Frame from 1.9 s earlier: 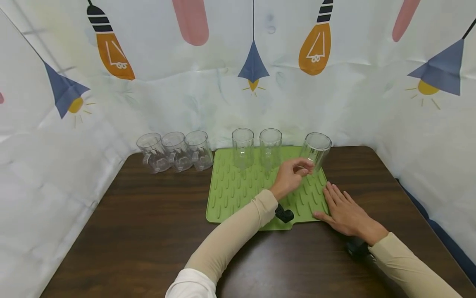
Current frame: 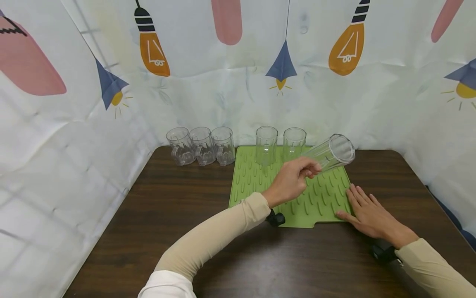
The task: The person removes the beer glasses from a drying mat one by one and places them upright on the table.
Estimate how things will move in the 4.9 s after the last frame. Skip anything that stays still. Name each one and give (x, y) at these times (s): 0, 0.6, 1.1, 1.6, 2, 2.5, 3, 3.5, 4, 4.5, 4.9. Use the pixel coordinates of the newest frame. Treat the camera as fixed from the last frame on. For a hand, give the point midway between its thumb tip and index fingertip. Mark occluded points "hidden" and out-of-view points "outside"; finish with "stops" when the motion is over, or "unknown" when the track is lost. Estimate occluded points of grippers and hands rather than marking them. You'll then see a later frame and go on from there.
clear glass beer mug: (328, 155) (318, 158) (314, 164) (313, 167) (308, 168) (303, 168) (301, 168) (300, 167) (302, 164) (307, 159) (307, 157)
left hand: (307, 171) (298, 179) (296, 184) (304, 189) (301, 191) (297, 192) (295, 193) (296, 192) (290, 185) (277, 179) (270, 174)
right hand: (338, 203) (347, 179) (361, 159) (351, 159) (335, 162) (318, 168) (314, 173) (314, 171) (317, 169) (321, 165) (321, 164)

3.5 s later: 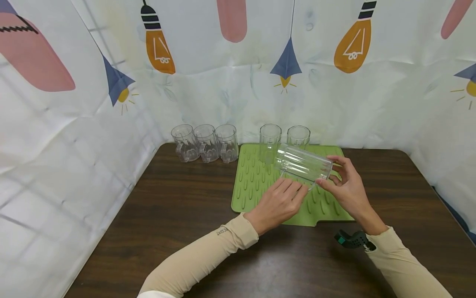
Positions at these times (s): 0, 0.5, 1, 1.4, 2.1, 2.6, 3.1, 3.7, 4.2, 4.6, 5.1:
clear glass beer mug: (303, 165) (306, 162) (310, 157) (311, 155) (309, 154) (306, 154) (306, 154) (304, 152) (300, 148) (298, 144) (298, 144)
left hand: (299, 190) (292, 183) (279, 176) (273, 172) (277, 176) (277, 174) (278, 173) (278, 169) (276, 167) (273, 163) (269, 161)
right hand: (317, 169) (320, 167) (324, 163) (324, 162) (321, 161) (319, 161) (318, 161) (316, 160) (315, 155) (321, 153) (332, 156)

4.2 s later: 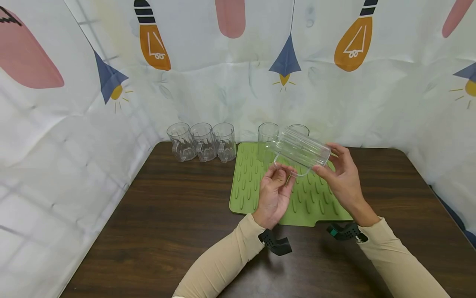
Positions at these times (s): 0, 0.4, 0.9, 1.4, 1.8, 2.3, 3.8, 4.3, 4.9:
clear glass beer mug: (300, 148) (298, 144) (299, 145) (285, 145) (273, 144) (258, 145) (192, 151) (180, 156) (173, 160)
left hand: (276, 167) (272, 164) (269, 161) (257, 163) (247, 163) (232, 163) (175, 169) (163, 172) (156, 176)
right hand: (315, 155) (321, 153) (332, 156) (342, 164) (341, 171) (336, 181) (333, 195) unknown

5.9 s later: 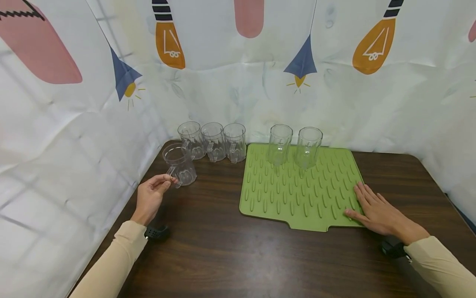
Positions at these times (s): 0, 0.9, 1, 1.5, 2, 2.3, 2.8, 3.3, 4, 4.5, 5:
left hand: (162, 181) (160, 180) (157, 178) (145, 167) (153, 150) (173, 142) (217, 142) (252, 147) (290, 157) (296, 159) (301, 158)

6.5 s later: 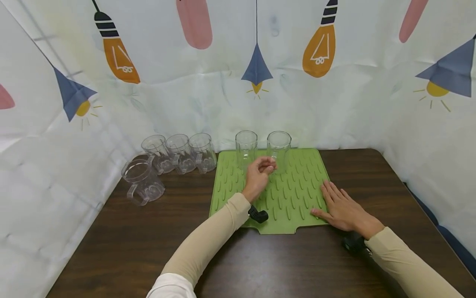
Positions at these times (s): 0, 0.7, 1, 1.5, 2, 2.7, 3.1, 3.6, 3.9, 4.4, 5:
clear glass beer mug: (278, 151) (286, 152) (284, 151) (277, 149) (263, 147) (256, 148) (251, 148) (251, 155) (250, 159) (251, 167) (251, 171)
left hand: (268, 165) (272, 167) (271, 167) (263, 167) (248, 165) (235, 170) (228, 176) (230, 183) (232, 187) (236, 191) (244, 196)

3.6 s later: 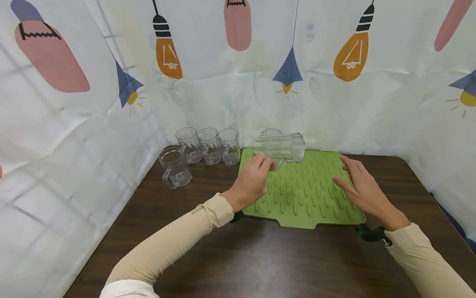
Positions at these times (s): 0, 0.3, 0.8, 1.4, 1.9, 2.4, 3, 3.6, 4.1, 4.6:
clear glass beer mug: (280, 148) (279, 152) (279, 159) (279, 163) (277, 164) (275, 165) (275, 165) (279, 161) (284, 155) (285, 153)
left hand: (259, 172) (260, 176) (263, 180) (270, 185) (267, 187) (269, 189) (270, 190) (263, 177) (252, 172) (251, 169)
right hand: (332, 166) (325, 160) (311, 155) (299, 156) (289, 162) (285, 166) (285, 166) (290, 163) (294, 159) (295, 157)

